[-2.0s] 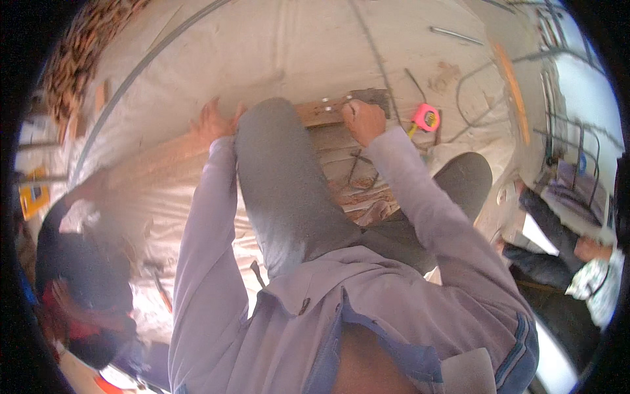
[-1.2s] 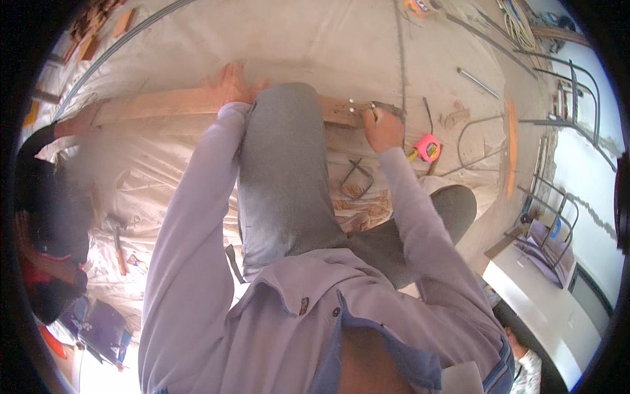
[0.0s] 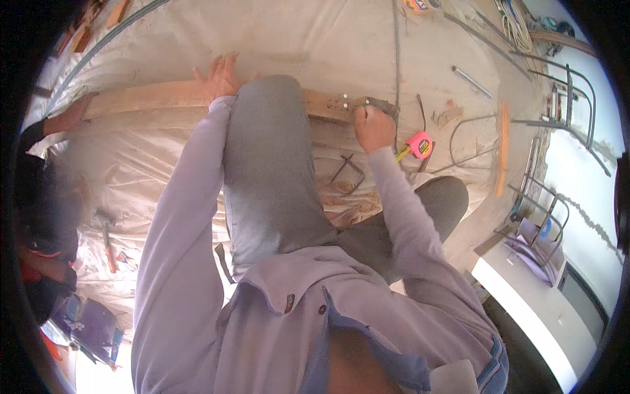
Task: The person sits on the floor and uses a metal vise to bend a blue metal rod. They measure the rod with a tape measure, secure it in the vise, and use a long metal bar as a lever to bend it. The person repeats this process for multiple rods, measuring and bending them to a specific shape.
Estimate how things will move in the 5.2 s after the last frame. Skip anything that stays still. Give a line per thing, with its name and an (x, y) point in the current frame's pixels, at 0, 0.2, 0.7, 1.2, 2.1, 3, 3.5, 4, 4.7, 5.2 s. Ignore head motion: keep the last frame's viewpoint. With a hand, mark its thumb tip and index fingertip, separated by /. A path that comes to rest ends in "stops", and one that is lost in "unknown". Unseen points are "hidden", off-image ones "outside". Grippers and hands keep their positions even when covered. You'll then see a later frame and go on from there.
short rusty metal bar: (425, 161) (425, 161) (425, 161) (425, 161) (425, 161) (428, 146) (437, 156) (457, 181) (422, 165) (406, 158)
left hand: (256, 77)/(234, 54) (252, 76)/(231, 55) (242, 78)/(223, 59) (224, 41)/(218, 35) (335, 107)/(344, 97) (321, 97)/(328, 67) (318, 77)/(319, 64) (337, 109)/(337, 94) (388, 115)/(380, 98) (189, 137)/(205, 111)
right hand: (356, 109)/(362, 117) (357, 106)/(363, 114) (353, 106)/(357, 114) (392, 116)/(392, 118) (413, 200)/(413, 197) (421, 147)/(418, 146) (508, 223)/(505, 209) (440, 183)/(442, 160) (392, 127)/(389, 123) (407, 152)/(402, 151)

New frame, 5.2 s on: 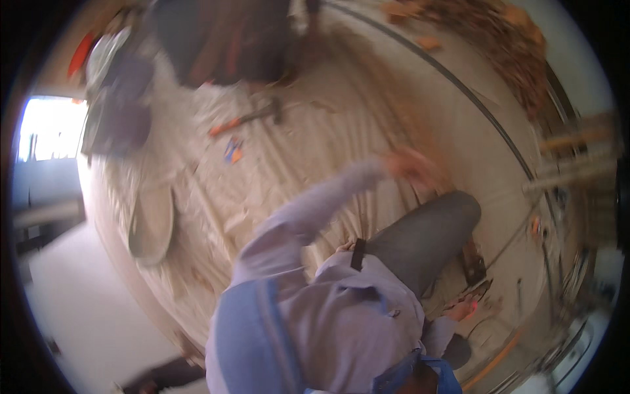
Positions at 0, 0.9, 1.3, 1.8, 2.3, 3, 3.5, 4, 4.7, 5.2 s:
claw hammer with orange handle: (246, 118) (290, 164) (489, 234) (491, 277) (495, 273) (512, 262) (517, 277) (513, 278) (530, 292) (537, 275)
short rusty metal bar: (471, 294) (485, 297) (470, 266) (457, 288) (455, 282) (448, 287) (424, 270) (428, 262) (459, 263) (435, 286)
left hand: (404, 175)/(419, 171) (304, 165)/(306, 148) (457, 246)/(465, 228) (494, 246)/(486, 243) (500, 229)/(494, 236) (533, 234)/(519, 234) (535, 249)/(518, 247) (533, 251)/(515, 247) (560, 266)/(542, 259) (579, 235)/(556, 240)
right hand: (471, 292)/(467, 290) (479, 291)/(475, 293) (475, 268)/(469, 258) (463, 283)/(460, 281) (462, 279)/(457, 270) (461, 285)/(454, 275) (425, 263)/(421, 267) (418, 260)/(412, 257) (438, 274)/(439, 263) (441, 288)/(448, 281)

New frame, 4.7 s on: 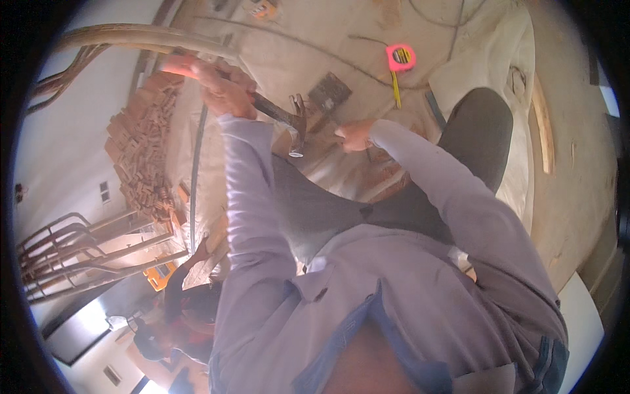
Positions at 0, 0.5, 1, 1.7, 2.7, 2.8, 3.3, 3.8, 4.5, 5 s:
claw hammer with orange handle: (248, 98) (207, 137) (228, 183) (254, 124) (254, 132) (254, 132) (269, 125) (242, 93) (354, 113) (358, 113)
short rusty metal bar: (333, 121) (369, 143) stops
thick steel nail: hidden hidden (323, 120) (325, 95) (325, 104) (325, 103) (328, 109) (316, 110) (318, 106) (319, 103)
left hand: (194, 63)/(224, 72) (134, 128)/(175, 115) (174, 145)/(204, 149) (234, 130)/(238, 134) (325, 107)/(324, 100) (328, 109)/(325, 100) (325, 115)/(320, 110) (319, 111)/(317, 107) stops
right hand: (350, 146)/(345, 138) (380, 124)/(376, 109) (324, 134)/(324, 140) (322, 101)/(320, 100) (327, 104)/(331, 94) (317, 100)/(321, 91) (259, 130)/(269, 122) (233, 95)/(232, 91) (349, 114)/(354, 102) (351, 114)/(357, 101)

